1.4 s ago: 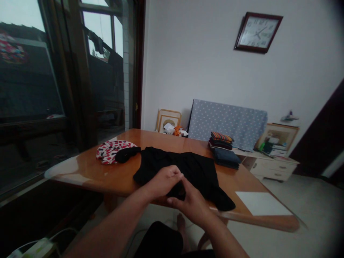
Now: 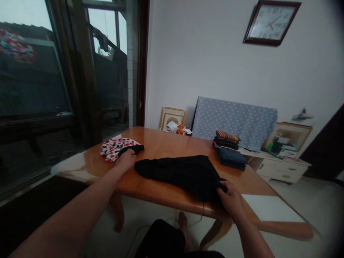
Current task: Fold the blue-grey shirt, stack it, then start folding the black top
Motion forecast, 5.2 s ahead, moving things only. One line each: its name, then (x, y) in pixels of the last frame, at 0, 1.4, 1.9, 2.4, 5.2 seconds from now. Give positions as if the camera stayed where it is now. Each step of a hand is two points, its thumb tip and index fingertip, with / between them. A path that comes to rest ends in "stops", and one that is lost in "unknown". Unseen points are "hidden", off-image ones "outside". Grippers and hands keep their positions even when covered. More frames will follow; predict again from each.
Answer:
black top with sequin rose: (180, 173) (184, 157) (179, 191) (176, 176) (174, 176)
right hand: (219, 189)/(218, 184) (275, 142)/(263, 140) (215, 154)/(215, 154) (205, 170)/(204, 167) (193, 151)/(194, 151)

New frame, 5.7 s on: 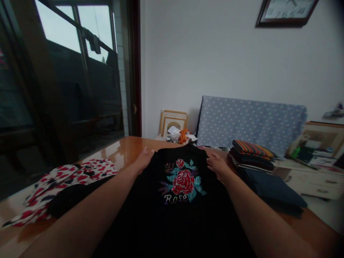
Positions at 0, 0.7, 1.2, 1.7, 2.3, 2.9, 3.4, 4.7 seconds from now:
black top with sequin rose: (177, 201) (178, 226) (181, 234) (175, 242) (161, 244) (155, 243) (153, 242) outside
left hand: (154, 150)/(151, 148) (146, 195)/(144, 187) (111, 225)/(107, 219) (92, 242)/(96, 232) outside outside (197, 233)/(196, 231) outside
right hand: (207, 159)/(209, 154) (235, 209)/(232, 202) outside outside outside outside outside outside

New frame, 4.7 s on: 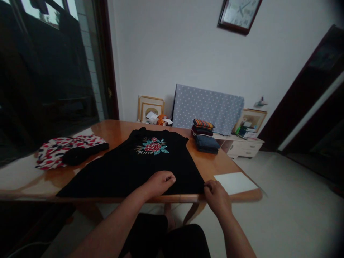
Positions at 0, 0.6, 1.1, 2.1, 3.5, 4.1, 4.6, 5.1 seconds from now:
left hand: (175, 180)/(175, 184) (165, 192)/(168, 188) (169, 195)/(169, 197) (169, 188)/(171, 188) (151, 187)/(148, 173) (153, 189)/(149, 173) unknown
right hand: (208, 188)/(205, 187) (212, 193)/(209, 191) (213, 195)/(212, 195) (208, 189)/(209, 189) (168, 155)/(169, 153) (160, 150)/(161, 150) unknown

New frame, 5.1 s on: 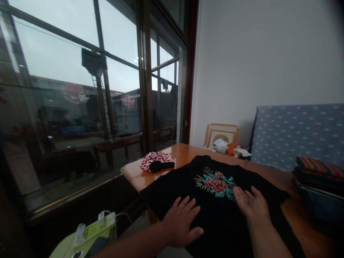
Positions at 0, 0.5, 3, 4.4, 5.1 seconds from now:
black top with sequin rose: (211, 204) (211, 204) (206, 198) (203, 196) (202, 199)
right hand: (248, 189)/(246, 190) (243, 187)/(244, 189) (238, 187)/(239, 187) (238, 188)/(239, 187) (242, 187)/(242, 187)

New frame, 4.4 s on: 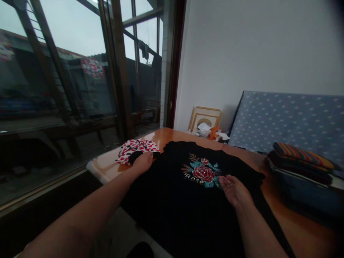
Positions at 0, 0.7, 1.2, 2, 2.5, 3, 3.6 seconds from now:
left hand: (154, 156)/(154, 157) (144, 172)/(145, 170) (155, 182)/(154, 176) (154, 182)/(154, 175) (164, 189)/(165, 183) outside outside
right hand: (227, 177)/(228, 177) (232, 176)/(231, 176) (253, 178)/(250, 178) (261, 231)/(260, 234) outside outside outside

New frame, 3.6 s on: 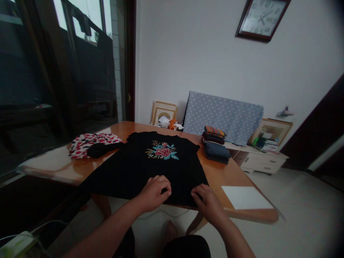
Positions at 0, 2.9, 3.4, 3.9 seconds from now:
left hand: (170, 193)/(170, 195) (169, 159)/(169, 154) stops

